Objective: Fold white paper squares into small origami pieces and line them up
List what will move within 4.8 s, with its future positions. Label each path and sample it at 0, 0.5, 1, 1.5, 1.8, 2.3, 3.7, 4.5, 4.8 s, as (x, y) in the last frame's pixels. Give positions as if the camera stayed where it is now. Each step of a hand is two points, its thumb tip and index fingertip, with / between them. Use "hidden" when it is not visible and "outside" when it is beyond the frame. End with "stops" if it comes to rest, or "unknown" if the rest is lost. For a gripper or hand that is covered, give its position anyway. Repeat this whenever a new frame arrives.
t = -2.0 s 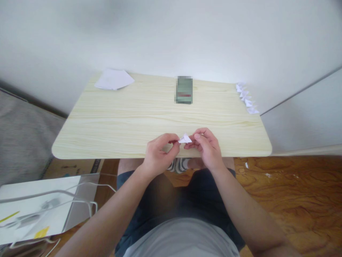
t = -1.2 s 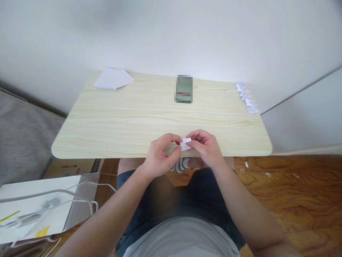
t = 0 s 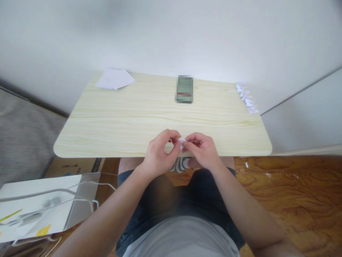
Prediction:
left hand: (179, 143)/(180, 138) (179, 140)/(178, 143) (181, 139)/(182, 145) (181, 140)/(181, 140) (178, 141)/(176, 138) (178, 146)/(178, 141) (179, 143)/(177, 141) (179, 146)/(181, 144) (179, 145)/(179, 147)

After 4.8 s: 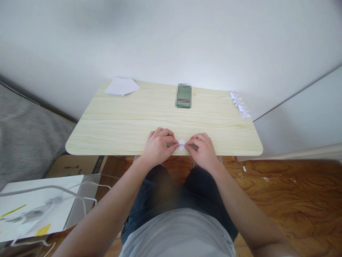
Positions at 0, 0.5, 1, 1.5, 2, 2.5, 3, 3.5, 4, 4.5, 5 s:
small white origami piece: (182, 144) (182, 145) (181, 145) (180, 145) (180, 145) (180, 144) (179, 145) (182, 153) (182, 143) (181, 133) (180, 128)
left hand: (177, 144)/(177, 146) (180, 143)/(179, 144) (179, 143)/(177, 144) (178, 143)/(177, 143) (177, 142)/(176, 144) (177, 142)/(175, 144) (174, 142)/(176, 144) (174, 155)/(180, 152) (180, 145)/(180, 146) (179, 131)/(178, 130) (176, 127)/(176, 126)
right hand: (186, 145)/(186, 146) (186, 144)/(187, 145) (185, 142)/(188, 145) (183, 141)/(185, 142) (185, 144)/(184, 144) (187, 144)/(183, 142) (184, 143)/(183, 142) (188, 155)/(182, 149) (185, 144)/(184, 145) (185, 133)/(185, 131) (184, 129)/(184, 127)

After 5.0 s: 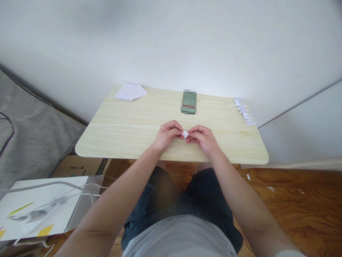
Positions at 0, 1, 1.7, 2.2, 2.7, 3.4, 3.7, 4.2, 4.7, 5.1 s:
left hand: (182, 133)/(182, 132) (187, 133)/(186, 134) (188, 133)/(187, 135) (188, 133)/(188, 135) (186, 131)/(186, 133) (187, 133)/(187, 134) (186, 135)/(187, 135) (186, 134)/(188, 135) (187, 136)/(189, 134) (187, 137)/(190, 130)

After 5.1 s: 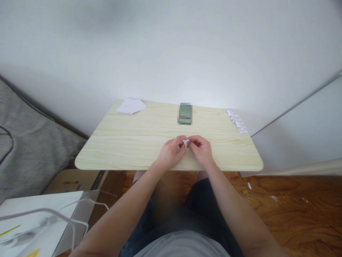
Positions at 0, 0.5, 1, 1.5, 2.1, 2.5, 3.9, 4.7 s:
left hand: (183, 147)/(187, 140) (182, 146)/(184, 143) (182, 143)/(184, 143) (182, 145)/(184, 147) (182, 145)/(184, 147) (182, 145)/(184, 146) (181, 140)/(181, 140) (182, 141)/(182, 140)

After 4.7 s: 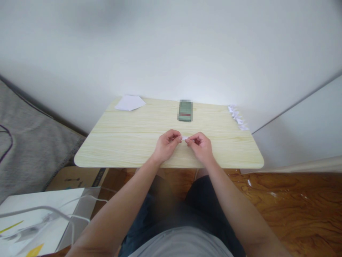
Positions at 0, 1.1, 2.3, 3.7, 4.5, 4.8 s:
left hand: (182, 138)/(181, 137) (183, 139)/(182, 142) (178, 134)/(178, 141) (178, 134)/(179, 139) (186, 142)/(186, 143) (185, 142)/(186, 142)
right hand: (187, 140)/(190, 141) (186, 142)/(185, 143) (190, 138)/(188, 142) (192, 136)/(190, 139) (196, 140)/(195, 139) (198, 141)/(196, 142)

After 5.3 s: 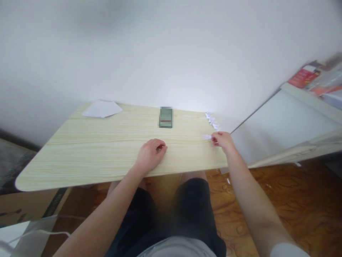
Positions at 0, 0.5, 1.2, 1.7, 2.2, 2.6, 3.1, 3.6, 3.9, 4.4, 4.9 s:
small white origami piece: (208, 137) (221, 135) stops
white paper square: hidden hidden hidden hidden hidden (105, 106) (146, 128) (153, 144) (153, 143) (161, 140) (160, 134)
thin bunch of white paper squares: (104, 109) (104, 109) (104, 109) (104, 109) (107, 109) (106, 107) (145, 129) (152, 144) (151, 143) (92, 95) (95, 107)
left hand: (165, 147)/(166, 148) (166, 147)/(165, 148) (148, 135)/(149, 136) (109, 117)/(104, 115) (108, 116)/(102, 114) (105, 114)/(104, 115) (134, 129)/(136, 128) (152, 143)/(151, 150) (152, 145)/(153, 148) (90, 99)/(90, 98) (133, 115)/(132, 116)
right hand: (212, 137)/(212, 137) (224, 131)/(225, 132) (169, 140)/(168, 139) (162, 140)/(162, 142) (162, 141)/(162, 142) (162, 140)/(162, 142) (156, 134)/(158, 139) (155, 135)/(156, 146) (156, 137)/(156, 145) (169, 137)/(171, 141) (168, 133)/(169, 137)

